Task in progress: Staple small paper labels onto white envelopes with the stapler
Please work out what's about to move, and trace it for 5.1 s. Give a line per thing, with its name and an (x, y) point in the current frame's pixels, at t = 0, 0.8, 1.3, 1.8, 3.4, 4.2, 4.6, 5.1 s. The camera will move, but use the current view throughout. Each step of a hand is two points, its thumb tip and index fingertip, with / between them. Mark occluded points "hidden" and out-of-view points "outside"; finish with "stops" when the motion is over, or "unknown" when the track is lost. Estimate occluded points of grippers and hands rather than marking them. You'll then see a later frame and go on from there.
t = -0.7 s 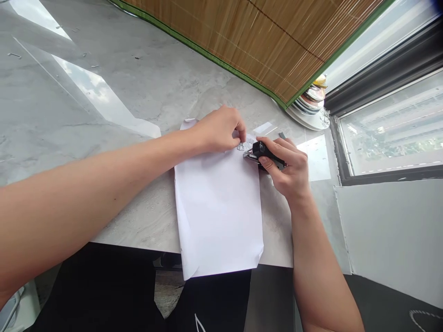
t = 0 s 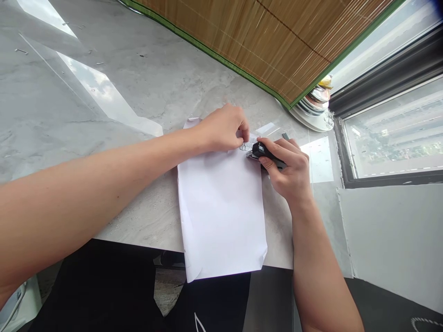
black stapler with orange button: (267, 155) (265, 154) (258, 153) (268, 147) (281, 139) (225, 161) (226, 159) (275, 168)
white paper envelope: (222, 203) (222, 203) (221, 203) (219, 200) (222, 191) (222, 191) (220, 192) (251, 191)
left hand: (246, 143)/(247, 144) (243, 142)/(248, 145) (239, 141)/(247, 145) (241, 142)/(246, 145) (240, 113)/(244, 117) (203, 73)/(202, 75) (198, 62)/(193, 67) (187, 54)/(180, 58)
right hand: (263, 156)/(253, 141) (261, 157)/(249, 144) (258, 157)/(247, 145) (272, 149)/(264, 131) (279, 143)/(283, 150) (308, 145)/(314, 163) (227, 178)/(223, 140) (264, 179)/(266, 154)

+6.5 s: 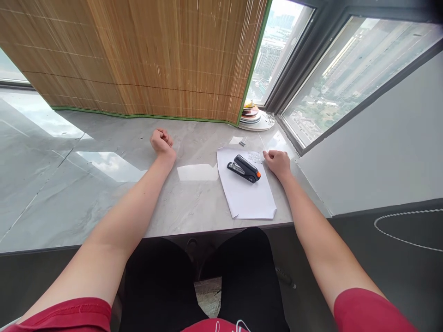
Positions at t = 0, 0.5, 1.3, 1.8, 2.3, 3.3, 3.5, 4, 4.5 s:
black stapler with orange button: (244, 169) (244, 169) (175, 178) stops
white paper envelope: (246, 186) (238, 186) (177, 194) stops
left hand: (164, 126)/(161, 137) (168, 128)/(165, 137) (130, 166)/(126, 156) stops
right hand: (264, 153)/(271, 161) (228, 151)/(228, 142) (170, 153)/(169, 142) (266, 172)/(265, 177) (286, 181)/(283, 183) (206, 164)/(222, 171) (209, 160)/(223, 167) (208, 160)/(223, 167) (213, 163)/(226, 168)

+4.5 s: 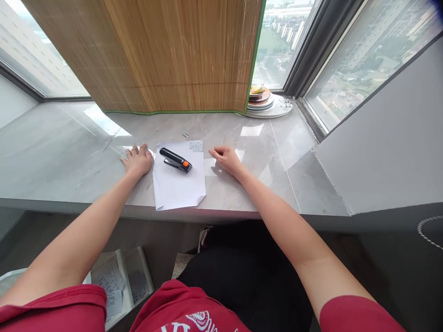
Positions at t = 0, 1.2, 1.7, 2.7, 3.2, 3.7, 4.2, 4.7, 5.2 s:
black stapler with orange button: (176, 160) (225, 163) (226, 164) (225, 169) (222, 166) (196, 175) (225, 165) (225, 167) (224, 169)
white paper envelope: (179, 176) (226, 180) stops
short strip of staples: hidden hidden hidden hidden hidden hidden (188, 181) (191, 180) (265, 164)
left hand: (149, 152)/(144, 146) (148, 153)/(150, 149) (206, 178)/(207, 170) (208, 177)/(206, 161) (207, 175)/(204, 162) (179, 159)/(187, 153) (182, 167)/(187, 164) (182, 160)/(201, 161) (182, 139)/(182, 131)
right hand: (209, 150)/(223, 156) (229, 172)/(234, 169) (235, 170)/(231, 163) (242, 162)/(239, 172) (226, 170)/(223, 162) (201, 184)/(187, 183) (225, 168)/(225, 159) (185, 188)/(189, 184) (262, 165)/(265, 167)

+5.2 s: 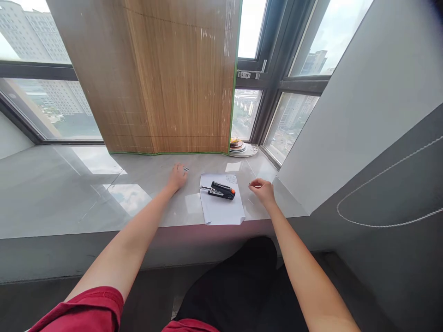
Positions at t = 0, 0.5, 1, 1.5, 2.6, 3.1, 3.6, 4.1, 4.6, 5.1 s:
short strip of staples: (186, 170) (189, 177) (194, 179) (198, 179) (203, 183) hidden hidden hidden hidden hidden
left hand: (185, 171)/(185, 166) (186, 178)/(190, 179) (193, 180)/(194, 182) (196, 181)/(199, 181) (203, 184)/(206, 183) (205, 186)/(207, 186) (207, 188)/(209, 189) (208, 189)/(209, 188) (207, 189)/(210, 189) (208, 192)/(207, 183)
right hand: (248, 185)/(250, 186) (246, 171)/(243, 171) (248, 175)/(244, 171) (249, 181)/(247, 178) (246, 189)/(245, 188) (216, 174)/(220, 175) (216, 194)/(215, 191) (215, 194)/(214, 190) (215, 192)/(217, 188) (212, 194)/(210, 187)

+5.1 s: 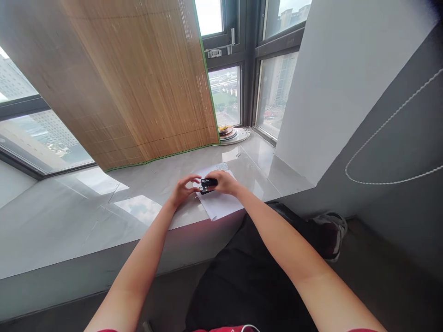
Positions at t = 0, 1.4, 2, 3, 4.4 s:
black stapler with orange button: (210, 185) (245, 168) (243, 168) (241, 168) (237, 171)
white paper envelope: (219, 196) (219, 192) (225, 199) (225, 199) (230, 202)
left hand: (202, 188)/(200, 179) (206, 168)/(207, 171) (211, 169)/(211, 169) (236, 190)/(239, 177) (239, 191)/(241, 177)
right hand: (208, 189)/(204, 182) (244, 169)/(239, 162) (239, 170)/(234, 163) (232, 167)/(231, 164) (227, 167)/(226, 169)

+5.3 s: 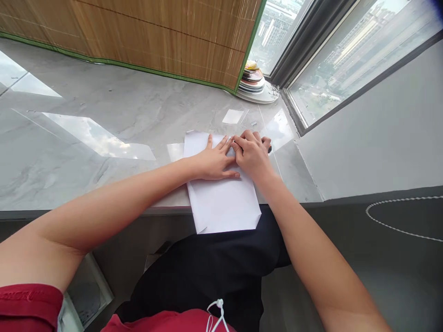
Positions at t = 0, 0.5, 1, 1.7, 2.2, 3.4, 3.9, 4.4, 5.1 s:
black stapler with orange button: (252, 147) (247, 145) (259, 142) (209, 144) (248, 147) (248, 147) (248, 147) (248, 147) (142, 137)
white paper envelope: (221, 186) (222, 185) (218, 183) (213, 180) (213, 180) (213, 180) (213, 180) (248, 173) (143, 167)
left hand: (240, 176)/(245, 158) (239, 176)/(247, 157) (237, 173)/(239, 146) (169, 75)/(171, 93) (156, 76)/(164, 91) (165, 79)/(170, 95) (136, 112)/(135, 107) (123, 109)/(119, 105) (64, 87)/(56, 89)
right hand: (233, 141)/(229, 147) (249, 147)/(245, 136) (262, 145)/(265, 140) (206, 148)/(215, 144) (261, 144)/(255, 157) (280, 150)/(274, 156) (280, 149)/(274, 155) (247, 136)/(241, 124) (137, 118)/(139, 109)

